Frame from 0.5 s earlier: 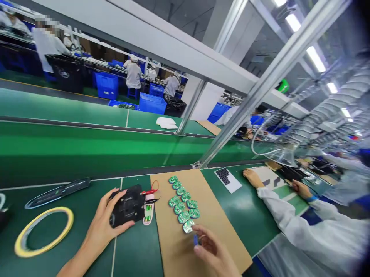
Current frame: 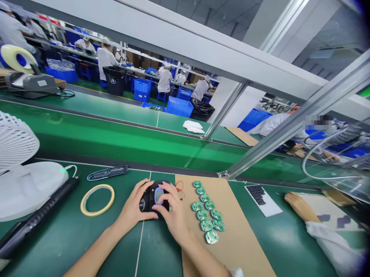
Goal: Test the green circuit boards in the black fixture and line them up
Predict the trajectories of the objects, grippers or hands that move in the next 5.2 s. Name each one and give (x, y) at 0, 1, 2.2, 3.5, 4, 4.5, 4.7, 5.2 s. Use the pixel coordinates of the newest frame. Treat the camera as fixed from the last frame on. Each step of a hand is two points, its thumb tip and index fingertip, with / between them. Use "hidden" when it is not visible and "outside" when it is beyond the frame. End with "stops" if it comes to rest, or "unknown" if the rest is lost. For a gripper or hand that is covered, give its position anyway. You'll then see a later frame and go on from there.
green circuit board with blue display: (159, 196) (159, 196) (181, 155) hidden hidden (211, 166) stops
green circuit board with blue display: (197, 184) (197, 184) hidden hidden hidden hidden (159, 197) (158, 197)
right hand: (155, 202)/(157, 204) (155, 203)/(161, 183) (176, 155)/(177, 156) unknown

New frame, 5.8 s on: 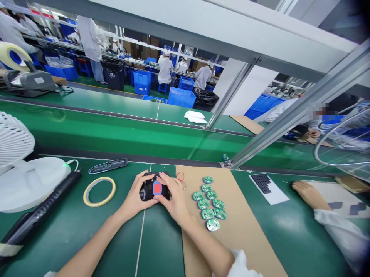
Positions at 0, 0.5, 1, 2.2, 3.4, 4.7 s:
green circuit board with blue display: (157, 189) (183, 144) (254, 157) stops
green circuit board with blue display: (208, 180) (209, 180) (209, 179) (157, 187) (216, 173) (216, 173)
green circuit board with blue display: (206, 188) (206, 188) (206, 188) (206, 188) (207, 188) (153, 187)
right hand: (154, 193)/(159, 174) (179, 149)/(179, 146) (204, 176)/(207, 174) (154, 193)/(158, 177) (204, 184)/(208, 181) (157, 188)/(150, 188)

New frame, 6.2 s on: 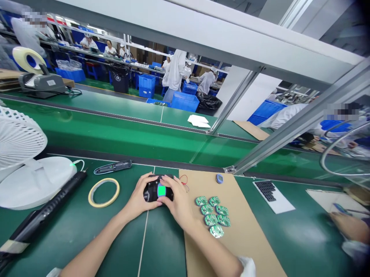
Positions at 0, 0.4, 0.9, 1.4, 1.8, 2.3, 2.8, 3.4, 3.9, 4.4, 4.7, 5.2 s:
green circuit board with blue display: (162, 190) (165, 191) (165, 190) (188, 150) (191, 153) stops
green circuit board with blue display: (201, 201) (201, 201) (201, 201) (201, 201) (201, 201) (200, 197) (162, 190) (161, 189) (163, 188) (208, 174) stops
right hand: (159, 196)/(161, 178) (157, 197)/(163, 176) (156, 198)/(162, 177) (183, 153)/(182, 152) (219, 174)/(218, 169) (197, 199)/(194, 191) (161, 199)/(162, 199) (158, 196)/(163, 178) (157, 196)/(163, 175) (206, 177)/(207, 166) (213, 198)/(213, 193) (214, 201)/(205, 192)

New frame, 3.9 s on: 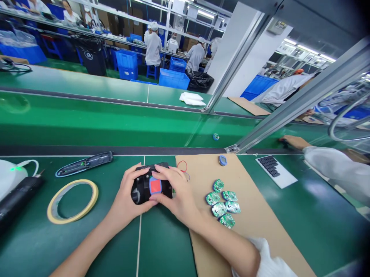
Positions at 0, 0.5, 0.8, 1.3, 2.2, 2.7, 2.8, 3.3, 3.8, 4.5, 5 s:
green circuit board with blue display: (156, 185) (210, 158) stops
green circuit board with blue display: (218, 185) (218, 185) (219, 185) (217, 184) (153, 187) (154, 186) (155, 185) (155, 186) (181, 139) (193, 140) (193, 140)
green circuit board with blue display: (213, 199) (213, 199) (213, 199) (213, 199) (213, 199) (213, 199) (213, 199) (213, 199) (213, 199) (195, 188) (156, 185)
right hand: (150, 195)/(155, 167) (208, 161)/(207, 148) (217, 183)/(217, 178) (219, 187)/(208, 178) (161, 194)/(155, 176) (156, 196)/(157, 163) (156, 195)/(157, 163) (155, 193)/(155, 164) (179, 145)/(177, 139) (193, 195)/(189, 187) (153, 196)/(157, 192)

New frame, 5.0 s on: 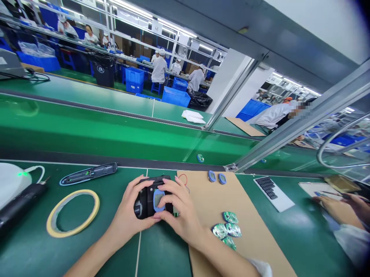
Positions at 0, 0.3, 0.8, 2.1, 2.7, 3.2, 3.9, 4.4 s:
green circuit board with blue display: (159, 200) (158, 199) (159, 199) (201, 179) stops
green circuit board with blue display: (230, 218) (230, 218) (230, 218) (214, 196) (158, 199) (164, 199) (166, 198) (178, 148)
right hand: (156, 212)/(160, 208) (157, 209)/(157, 204) (153, 207)/(159, 180) (208, 201)/(207, 194) (158, 209)/(159, 210) (153, 208)/(160, 181) (153, 208)/(158, 180) (176, 152)/(176, 150)

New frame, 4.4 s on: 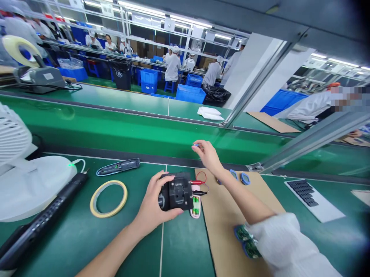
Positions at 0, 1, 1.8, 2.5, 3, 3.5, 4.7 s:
green circuit board with blue display: (197, 145) (212, 152) stops
green circuit board with blue display: (242, 233) (217, 214) (185, 201) (181, 197) (181, 195) (179, 194) (184, 193)
right hand: (194, 150)/(193, 148) (219, 207)/(219, 208) (182, 210)/(177, 189) (185, 194)/(178, 188) (179, 205)/(176, 190) (177, 201)/(183, 175) (182, 192)/(176, 178)

